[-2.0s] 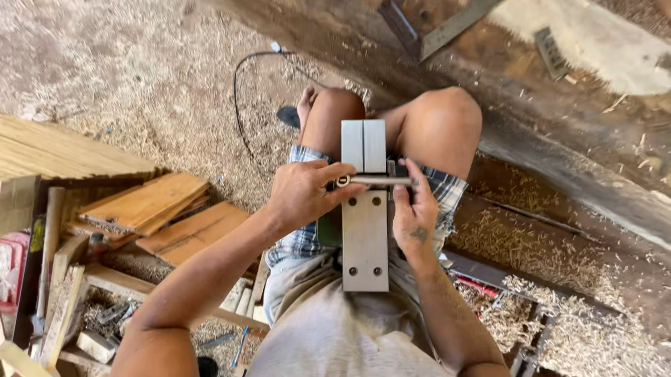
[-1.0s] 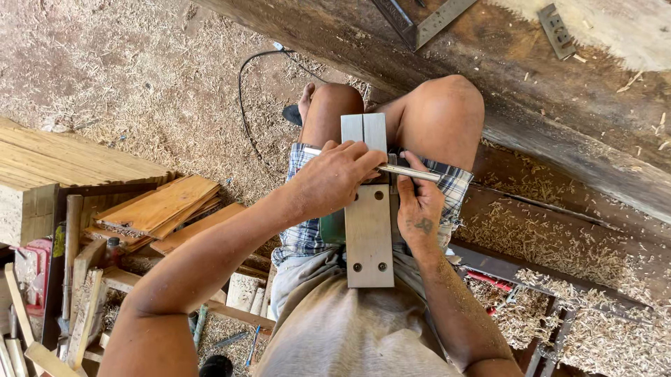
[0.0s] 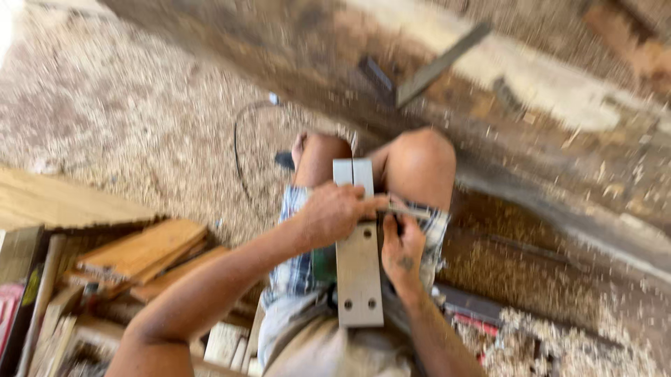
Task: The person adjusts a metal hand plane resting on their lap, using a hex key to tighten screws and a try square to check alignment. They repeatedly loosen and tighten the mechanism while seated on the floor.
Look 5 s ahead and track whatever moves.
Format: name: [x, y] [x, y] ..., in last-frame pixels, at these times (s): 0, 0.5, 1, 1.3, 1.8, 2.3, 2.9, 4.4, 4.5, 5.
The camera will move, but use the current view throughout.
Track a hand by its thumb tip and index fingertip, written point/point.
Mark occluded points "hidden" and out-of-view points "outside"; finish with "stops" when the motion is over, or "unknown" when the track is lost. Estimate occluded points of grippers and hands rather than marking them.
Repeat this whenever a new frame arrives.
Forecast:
green electric planer with metal sole: [358, 243] [362, 243] [373, 248] [367, 255] [364, 243] [365, 247] [357, 249] [366, 246] stops
T-handle socket wrench: [382, 205] [381, 194] [390, 199] [373, 222] [375, 215] [380, 205] [360, 239] hidden hidden [327, 39]
left hand: [367, 213]/[389, 198] [377, 208]/[385, 188] [370, 230]/[362, 225] [361, 245]/[361, 241] [383, 249]/[378, 241] [366, 247]/[370, 216] [356, 241]/[367, 215] [352, 97]/[369, 103] [354, 159]/[361, 158] [339, 230]/[344, 227]
right hand: [386, 209]/[389, 193] [413, 232]/[420, 224] [374, 187]/[385, 198] [374, 202]/[384, 214] [390, 191]/[381, 186] [384, 213]/[396, 193] [377, 212]/[388, 198] [400, 226]/[404, 209] stops

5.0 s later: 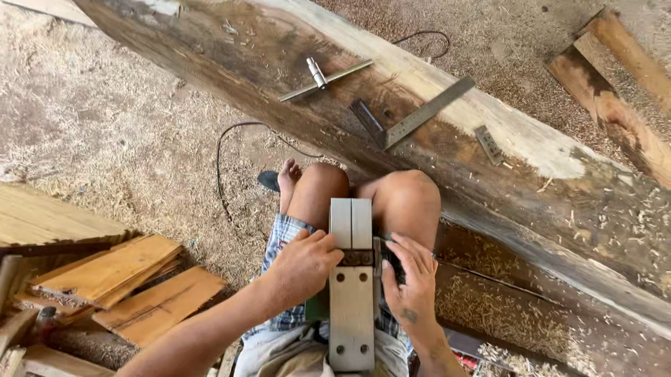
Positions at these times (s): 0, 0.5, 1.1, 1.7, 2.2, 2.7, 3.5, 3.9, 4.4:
T-handle socket wrench: [322, 82] [322, 82] [322, 82] hidden hidden [297, 113] [322, 256] [323, 255] [327, 249]
left hand: [325, 266]/[330, 263] [330, 265]/[328, 261] [338, 254]/[334, 249] [327, 263]/[323, 251] unknown
right hand: [383, 263]/[387, 245] [363, 257]/[368, 253] [366, 260]/[367, 256] [365, 267]/[367, 262] [364, 252]/[368, 248] [372, 260]/[380, 248] [377, 259]/[384, 237] [376, 258]/[379, 239] [378, 259]/[379, 241]

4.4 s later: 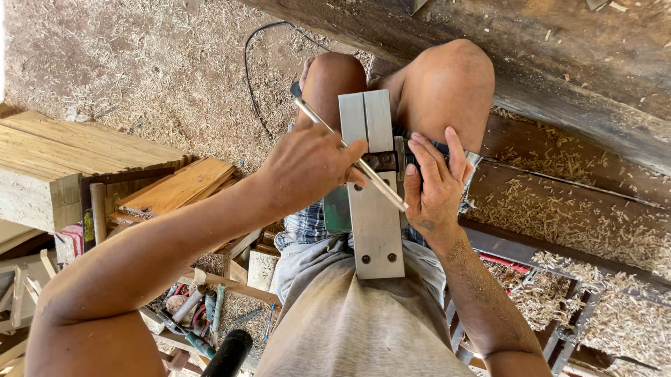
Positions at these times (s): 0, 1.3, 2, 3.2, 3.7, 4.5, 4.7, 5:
T-handle socket wrench: [351, 157] [408, 146] [410, 142] [293, 68] hidden hidden hidden hidden
left hand: [364, 174]/[351, 146] [390, 169]/[406, 145] [411, 157]/[407, 138] [312, 31]/[310, 44] [350, 180]/[343, 166] [357, 171]/[353, 166] stops
right hand: [410, 165]/[412, 143] [412, 162]/[414, 137] [418, 158]/[418, 138] [411, 157]/[415, 140] [413, 163]/[417, 146] [416, 166]/[414, 157] [398, 169]/[400, 160] [382, 164]/[384, 161]

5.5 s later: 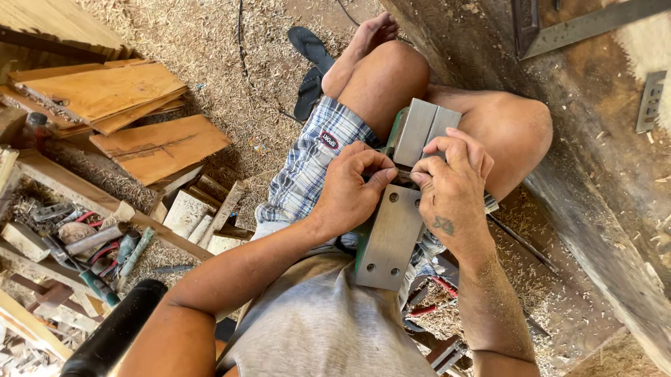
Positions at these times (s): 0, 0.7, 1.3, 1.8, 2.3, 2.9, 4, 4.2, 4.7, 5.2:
slotted planer blade: [404, 171] [423, 146] [361, 143] [51, 219] hidden hidden hidden hidden hidden hidden
slotted planer blade: [650, 102] [650, 102] hidden hidden hidden [658, 91] [434, 153] [400, 163] [407, 169] [403, 171]
left hand: [394, 171]/[389, 168] [394, 126]/[394, 133] [332, 140]/[335, 128] [36, 222]/[52, 218] [91, 119]/[77, 119] [238, 70]/[236, 72] [372, 187]/[378, 179] [380, 157]/[372, 153] [383, 163]/[376, 161] [384, 166]/[375, 165]
right hand: [417, 174]/[419, 175] [448, 155]/[451, 141] [412, 142]/[418, 134] unknown

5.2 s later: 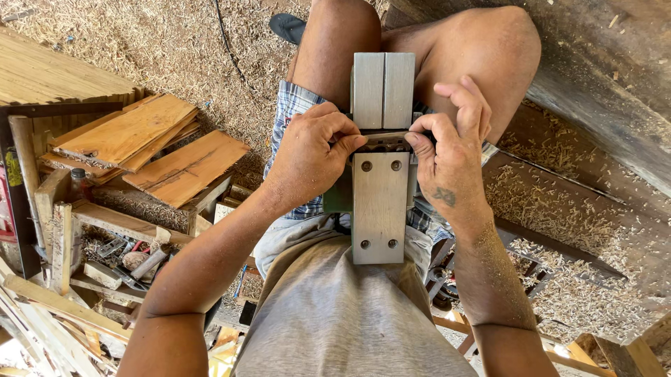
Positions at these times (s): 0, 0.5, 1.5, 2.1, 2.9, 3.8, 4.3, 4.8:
T-handle socket wrench: hidden hidden hidden hidden hidden hidden [336, 26] [336, 65]
slotted planer blade: [385, 137] [385, 136] [385, 136] [383, 134] [388, 143] [476, 154] [415, 231] [412, 223]
left hand: [363, 137]/[353, 139] [364, 140]/[356, 140] [363, 137]/[351, 139] [362, 129]/[350, 132] [361, 142]/[350, 139] outside [385, 93]/[340, 11] [364, 110]/[330, 75]
right hand: [402, 132]/[415, 131] [412, 136]/[418, 135] [407, 135]/[418, 133] [407, 128]/[415, 125] [410, 143]/[418, 135] [517, 153]/[518, 125] [433, 211]/[424, 151] [424, 205]/[418, 128]

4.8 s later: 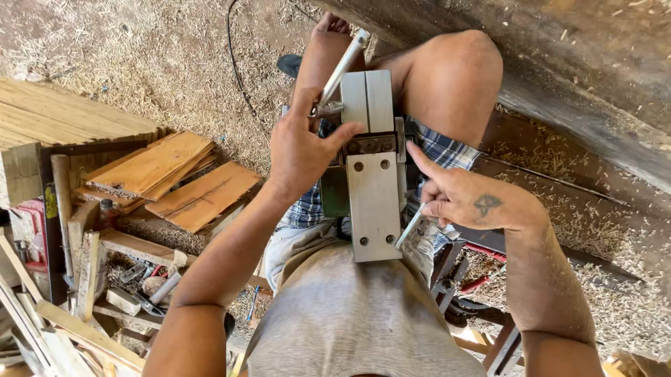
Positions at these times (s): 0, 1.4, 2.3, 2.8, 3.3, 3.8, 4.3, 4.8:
green electric planer with metal sole: [371, 168] [368, 179] [370, 174] [371, 177] [371, 177] [369, 185] [371, 171] [371, 171]
T-handle socket wrench: [330, 89] [398, 131] [395, 127] [385, 134] [405, 140] [451, 135] outside hidden
slotted planer blade: [410, 226] [417, 226] [409, 227] [410, 226] [411, 225] [409, 227] [422, 194] [390, 128]
left hand: [356, 125]/[326, 98] [365, 155]/[421, 119] [381, 138]/[414, 104] [390, 165]/[401, 128] [429, 159]/[395, 126] [423, 139]/[427, 118] outside [367, 135]/[365, 128]
right hand: [419, 209]/[408, 139] [427, 208]/[412, 147] [419, 208]/[404, 149] [421, 208]/[406, 149] [423, 211]/[408, 150] [419, 209]/[408, 155] [448, 178]/[443, 134] [418, 125]/[423, 105]

